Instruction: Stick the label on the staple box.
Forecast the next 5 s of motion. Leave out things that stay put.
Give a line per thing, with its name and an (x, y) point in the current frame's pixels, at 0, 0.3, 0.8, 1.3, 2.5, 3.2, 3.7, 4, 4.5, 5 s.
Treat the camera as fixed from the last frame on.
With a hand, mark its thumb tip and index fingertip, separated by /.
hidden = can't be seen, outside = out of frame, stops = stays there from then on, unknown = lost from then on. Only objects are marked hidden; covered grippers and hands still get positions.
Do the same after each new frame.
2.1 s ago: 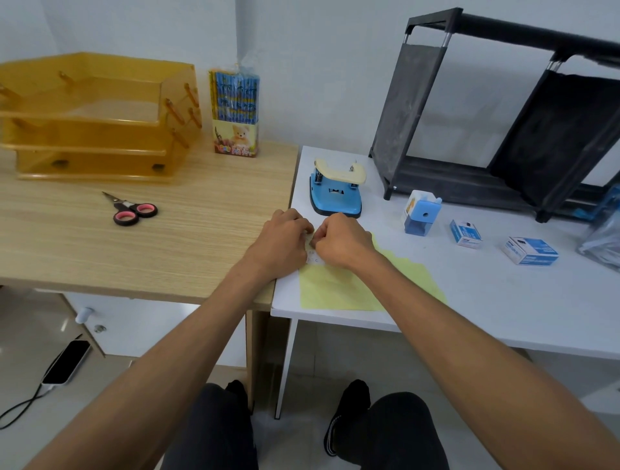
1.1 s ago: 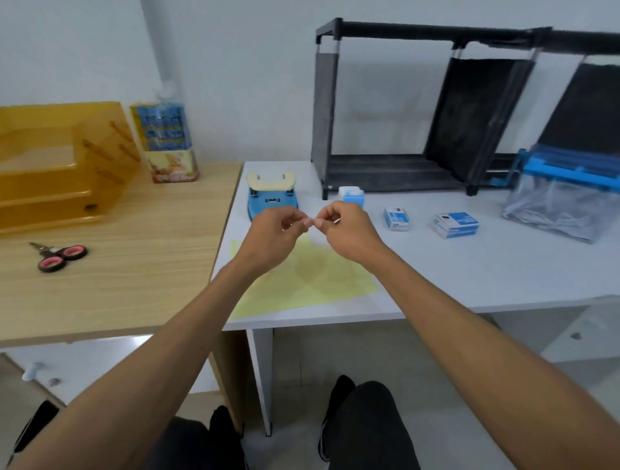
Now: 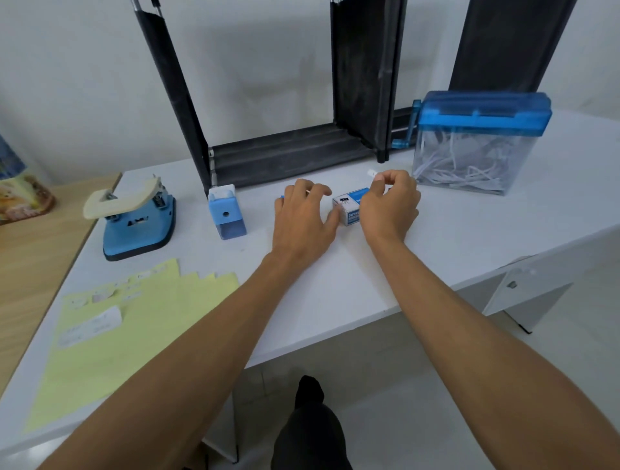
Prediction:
small white label: (372, 173) (371, 180) (326, 188) (186, 199) (134, 236) (124, 253) stops
larger blue and white box: (353, 204) (353, 206) (314, 214) (190, 233) (128, 254) (129, 262) (131, 265) (129, 266) stops
left hand: (337, 204)/(329, 190) (361, 215)/(352, 196) (292, 188)/(299, 207) (171, 220)/(187, 228) (124, 263)/(110, 229) (109, 255)/(114, 239) (112, 253)/(116, 241) (110, 253)/(113, 242) stops
right hand: (386, 177)/(381, 180) (383, 183)/(379, 184) (332, 189)/(328, 194) (207, 203)/(201, 210) (149, 231)/(137, 235) (136, 247)/(131, 250) (134, 248)/(136, 251) (131, 249)/(133, 251) (134, 248)/(131, 249) (134, 246)/(136, 249)

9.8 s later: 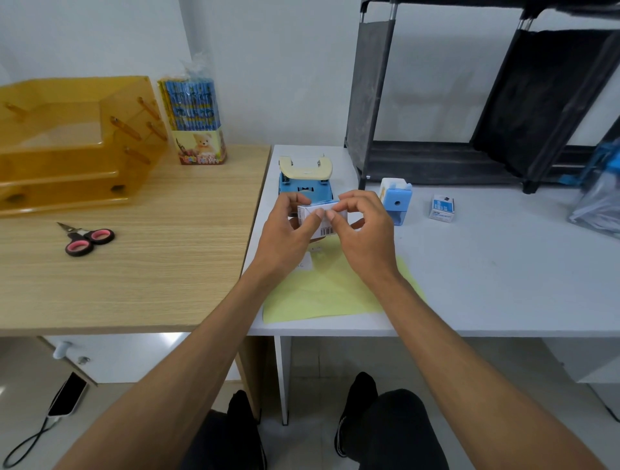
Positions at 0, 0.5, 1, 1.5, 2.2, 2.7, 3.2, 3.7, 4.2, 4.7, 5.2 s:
right hand: (330, 209)/(336, 208) (336, 207)/(340, 210) (334, 209)/(339, 211) (343, 205)/(339, 208) (331, 211)/(336, 210) (331, 210)/(337, 209) (332, 209)/(336, 208) (329, 211)/(335, 211) (333, 213)/(336, 207) (332, 212)/(336, 211) (338, 209)/(338, 211)

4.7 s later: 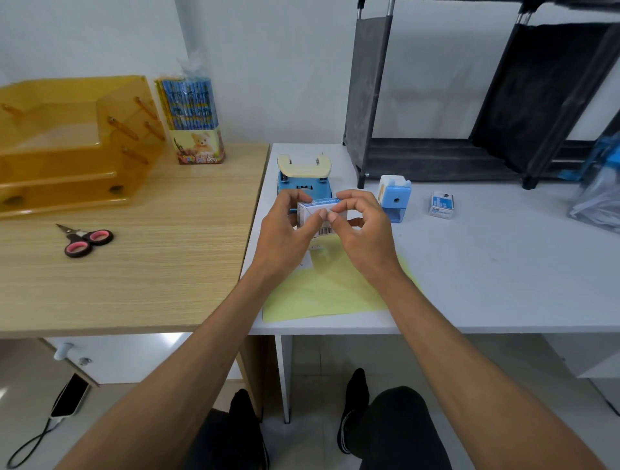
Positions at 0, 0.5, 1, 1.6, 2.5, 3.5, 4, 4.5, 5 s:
right hand: (330, 210)/(335, 209) (337, 207)/(337, 209) (336, 205)/(338, 207) (339, 204)/(343, 197) (338, 204)/(334, 194) (340, 206)/(336, 196) (343, 207)/(336, 198) (339, 206)/(335, 198) (338, 210)/(333, 199)

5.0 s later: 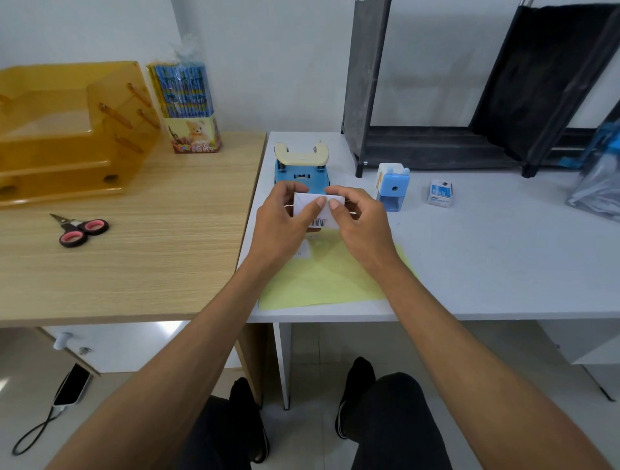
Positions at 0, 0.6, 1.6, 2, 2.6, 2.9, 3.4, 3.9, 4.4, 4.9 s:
larger blue and white box: (319, 210) (318, 211) (326, 188) (326, 196) (345, 184) (344, 194) (342, 226) (372, 196) (420, 203) (445, 186)
left hand: (317, 195)/(304, 188) (319, 197)/(303, 190) (305, 164)/(297, 179) (317, 178)/(324, 180) (341, 172)/(332, 165) (340, 186)/(336, 175) (335, 214)/(335, 204) (366, 179)/(367, 180) (402, 153)/(403, 170) (404, 197)/(383, 160)
right hand: (335, 198)/(330, 187) (334, 199)/(329, 186) (325, 194)/(334, 174) (313, 207)/(322, 172) (415, 171)/(402, 167) (407, 182)/(397, 176) (440, 173)/(424, 170) (388, 186)/(380, 173) (426, 213)/(423, 181) (441, 195)/(452, 175)

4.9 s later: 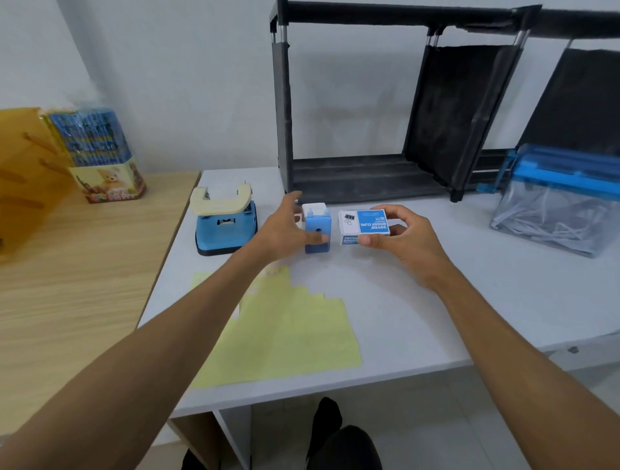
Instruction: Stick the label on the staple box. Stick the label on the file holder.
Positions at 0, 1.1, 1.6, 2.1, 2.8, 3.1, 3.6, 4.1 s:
larger blue and white box: (363, 226) (326, 224) stops
smaller blue and white box: hidden (369, 224) (383, 212) (359, 207) (335, 209) (336, 210) (327, 210) (327, 210)
blue and white pencil sharpener: (317, 228) (280, 221) stops
left hand: (328, 238)/(306, 200) (327, 221)/(331, 193) (370, 213)/(364, 204) (366, 213)/(355, 203) (329, 222)/(321, 202) (331, 227)/(327, 199) (328, 160)/(326, 144) (197, 261)/(215, 250)
right hand: (360, 235)/(372, 212) (346, 231)/(369, 190) (366, 220)/(388, 193) (338, 223)/(366, 187) (334, 235)/(352, 195) (335, 236)/(352, 194) (352, 212)/(366, 191) (343, 225)/(336, 220)

